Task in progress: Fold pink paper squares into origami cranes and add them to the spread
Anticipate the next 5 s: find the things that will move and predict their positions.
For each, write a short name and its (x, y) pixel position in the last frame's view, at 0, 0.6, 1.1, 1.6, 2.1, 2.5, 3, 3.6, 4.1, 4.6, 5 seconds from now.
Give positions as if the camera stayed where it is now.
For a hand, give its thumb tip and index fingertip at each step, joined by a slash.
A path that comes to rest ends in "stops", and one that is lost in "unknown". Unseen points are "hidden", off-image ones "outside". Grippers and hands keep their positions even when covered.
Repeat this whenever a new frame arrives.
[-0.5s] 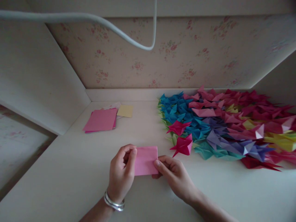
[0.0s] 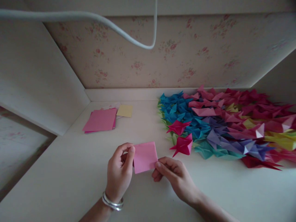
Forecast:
pink folded origami paper: (145, 157) (149, 178) (150, 161) (148, 148) (148, 146) (148, 147) stops
left hand: (134, 149)/(134, 148) (141, 154)/(144, 150) (144, 154)/(143, 161) (141, 153)/(143, 148) (148, 160)/(150, 154) (148, 160)/(150, 157) (147, 157)/(141, 143) (144, 153)/(136, 142) (147, 158)/(146, 148) (146, 156)/(142, 141) (146, 156)/(142, 141)
right hand: (156, 161)/(153, 173) (160, 162)/(161, 176) (168, 155)/(162, 154) (159, 169)/(154, 165) (163, 155)/(161, 161) (161, 155)/(163, 161) (162, 155)/(162, 154) (161, 155)/(159, 155) (163, 154)/(163, 153) stops

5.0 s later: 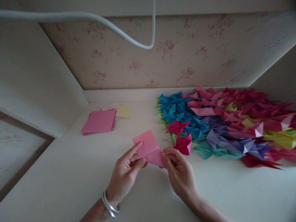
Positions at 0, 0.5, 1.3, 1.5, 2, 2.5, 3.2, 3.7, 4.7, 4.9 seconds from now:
pink folded origami paper: (149, 148) (148, 147) (149, 153) (148, 155) (153, 162) (140, 146) (151, 151) (150, 149) (152, 151) (152, 153)
left hand: (145, 157)/(141, 142) (147, 155)/(142, 143) (147, 158)/(149, 164) (148, 159)/(150, 166) (150, 164)/(152, 172) (139, 150)/(140, 160) (139, 156)/(145, 149) (147, 161)/(148, 152) (145, 158)/(142, 148) (146, 158)/(141, 146)
right hand: (162, 153)/(162, 153) (162, 154)/(161, 153) (162, 155)/(161, 154) (161, 157)/(161, 157) (150, 165)/(154, 153) (156, 157)/(157, 155) (158, 166)/(152, 162) (160, 155)/(158, 159) (161, 157)/(165, 166) (158, 158)/(160, 157)

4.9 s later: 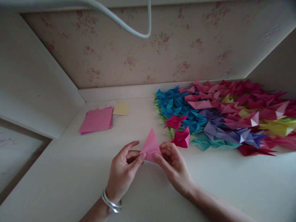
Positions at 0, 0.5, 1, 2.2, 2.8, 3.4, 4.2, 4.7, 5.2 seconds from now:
pink folded origami paper: (151, 148) (152, 148) (153, 147) (153, 152) (144, 144) (154, 163) (158, 171) (151, 167) (153, 167)
left hand: (145, 153)/(139, 142) (142, 152)/(145, 147) (146, 157)/(148, 153) (149, 159)/(150, 165) (139, 147)/(140, 148) (147, 155)/(148, 162) (151, 159)/(151, 171) (146, 156)/(147, 166) (145, 156)/(146, 166)
right hand: (156, 153)/(159, 151) (158, 148)/(156, 143) (159, 148)/(157, 143) (148, 162)/(152, 147) (151, 156)/(147, 152) (155, 157)/(153, 140) (168, 144)/(162, 149) (158, 172)/(147, 164) (162, 169)/(148, 168)

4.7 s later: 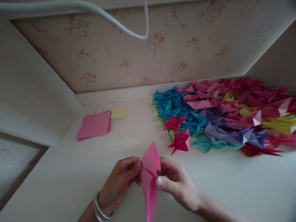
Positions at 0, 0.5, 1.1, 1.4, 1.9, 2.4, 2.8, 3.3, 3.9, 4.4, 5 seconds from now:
pink folded origami paper: (150, 175) (152, 175) (154, 166) (158, 176) (157, 171) (152, 176) (150, 180) (147, 180) (145, 168) (147, 167) (147, 166)
left hand: (144, 162)/(146, 173) (144, 163)/(145, 174) (144, 158)/(147, 159) (151, 164)/(158, 165) (150, 165)/(153, 157) (144, 156)/(147, 154) (144, 160)/(147, 167) (144, 160)/(147, 165) (137, 155)/(138, 150) (143, 173)/(146, 158) (148, 178)/(149, 160)
right hand: (156, 182)/(145, 172) (160, 179)/(146, 177) (160, 166)/(159, 147) (160, 167)/(158, 149) (160, 170)/(156, 150) (154, 160)/(150, 161) (152, 164)/(150, 169) (153, 165)/(152, 177) (154, 170)/(149, 153) (158, 164)/(154, 163) (157, 167)/(153, 167)

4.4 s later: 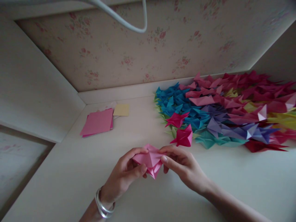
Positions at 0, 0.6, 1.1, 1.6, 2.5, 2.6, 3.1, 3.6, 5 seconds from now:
pink folded origami paper: (150, 160) (150, 160) (149, 160) (150, 168) (154, 165) (154, 165) (154, 166) (159, 171) (150, 176)
left hand: (147, 166)/(149, 153) (151, 171)/(152, 154) (150, 168)/(153, 159) (153, 164)/(159, 167) (156, 165)/(158, 167) (155, 163)/(159, 164) (154, 163)/(153, 149) (157, 167)/(158, 151) (149, 156)/(148, 165)
right hand: (160, 158)/(157, 157) (160, 161)/(156, 161) (156, 174)/(154, 165) (157, 160)/(156, 167) (160, 155)/(156, 159) (160, 156)/(157, 159) (158, 157)/(158, 157) (157, 154)/(156, 154) (153, 164)/(150, 157)

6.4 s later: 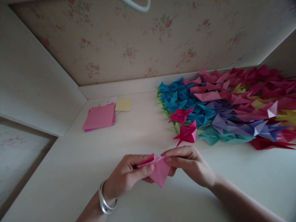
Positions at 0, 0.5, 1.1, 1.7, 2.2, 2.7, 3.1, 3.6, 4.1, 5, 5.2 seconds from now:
pink folded origami paper: (157, 168) (156, 167) (158, 167) (157, 167) (157, 160) (158, 157) (158, 158) (156, 163) (156, 163) (161, 159) (162, 159)
left hand: (155, 166)/(159, 168) (157, 161)/(160, 170) (151, 164)/(155, 161) (147, 160)/(154, 156) (156, 160)/(158, 153) (153, 156)/(157, 152) (152, 154)/(155, 157) (153, 155)/(155, 162) (155, 156)/(158, 165) (155, 157)/(150, 173) (154, 157)/(152, 174)
right hand: (166, 159)/(160, 160) (162, 159)/(155, 163) (169, 158)/(165, 158) (165, 162)/(161, 162) (160, 163)/(157, 149) (158, 164)/(157, 145) (158, 165)/(157, 147) (156, 169)/(153, 150) (155, 172)/(151, 154) (166, 144)/(170, 158) (168, 142)/(171, 156)

